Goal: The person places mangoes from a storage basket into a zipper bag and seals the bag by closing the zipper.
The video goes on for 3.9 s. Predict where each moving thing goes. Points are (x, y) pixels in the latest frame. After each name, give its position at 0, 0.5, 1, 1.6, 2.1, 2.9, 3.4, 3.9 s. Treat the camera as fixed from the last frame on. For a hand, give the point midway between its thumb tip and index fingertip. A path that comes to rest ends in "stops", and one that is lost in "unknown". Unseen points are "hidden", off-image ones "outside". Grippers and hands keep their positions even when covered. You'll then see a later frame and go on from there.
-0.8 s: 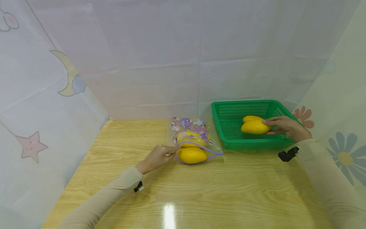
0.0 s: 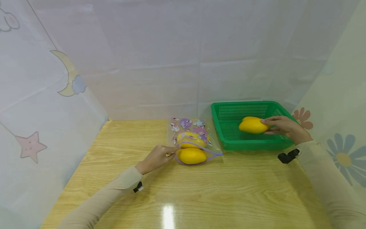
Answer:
yellow mango: (254, 127) (253, 125) (252, 124) (250, 124) (248, 124) (243, 123) (239, 125) (235, 128)
right hand: (267, 121) (266, 120) (266, 119) (264, 120) (263, 120) (258, 121) (255, 122) (250, 126)

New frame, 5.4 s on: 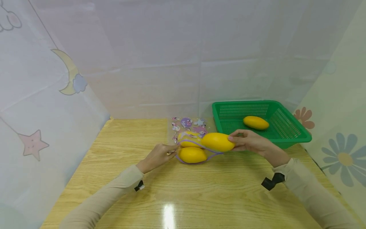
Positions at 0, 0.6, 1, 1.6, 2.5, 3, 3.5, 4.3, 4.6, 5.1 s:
yellow mango: (218, 142) (214, 148) (210, 153) (205, 157) (201, 161) (200, 163) (198, 161) (197, 160) stops
right hand: (233, 140) (228, 146) (224, 150) (218, 154) (215, 158) (213, 161) (211, 159) (210, 157) (210, 155) (209, 154)

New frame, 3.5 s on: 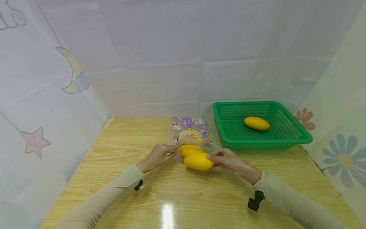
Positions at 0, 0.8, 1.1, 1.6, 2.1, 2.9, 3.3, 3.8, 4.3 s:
right hand: (212, 159) (211, 157) (211, 155) (210, 153) (209, 153) (206, 154) (205, 156) stops

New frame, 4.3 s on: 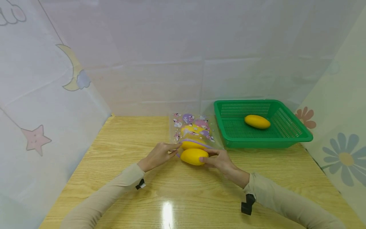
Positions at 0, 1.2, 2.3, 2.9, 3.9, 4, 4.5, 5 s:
right hand: (206, 155) (204, 155) (202, 155) (204, 156) (207, 157) (207, 157) (210, 152) (215, 144)

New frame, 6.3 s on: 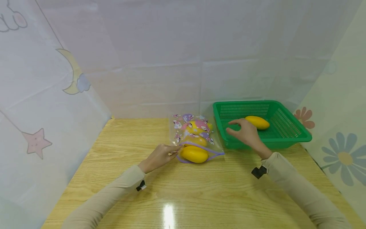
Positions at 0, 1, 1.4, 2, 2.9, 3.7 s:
right hand: (232, 127) (243, 116) (249, 111) (256, 107) (265, 105) (271, 115)

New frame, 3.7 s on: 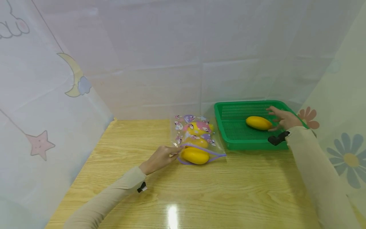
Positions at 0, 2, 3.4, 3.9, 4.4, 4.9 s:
yellow mango: (259, 123) hidden (252, 121) stops

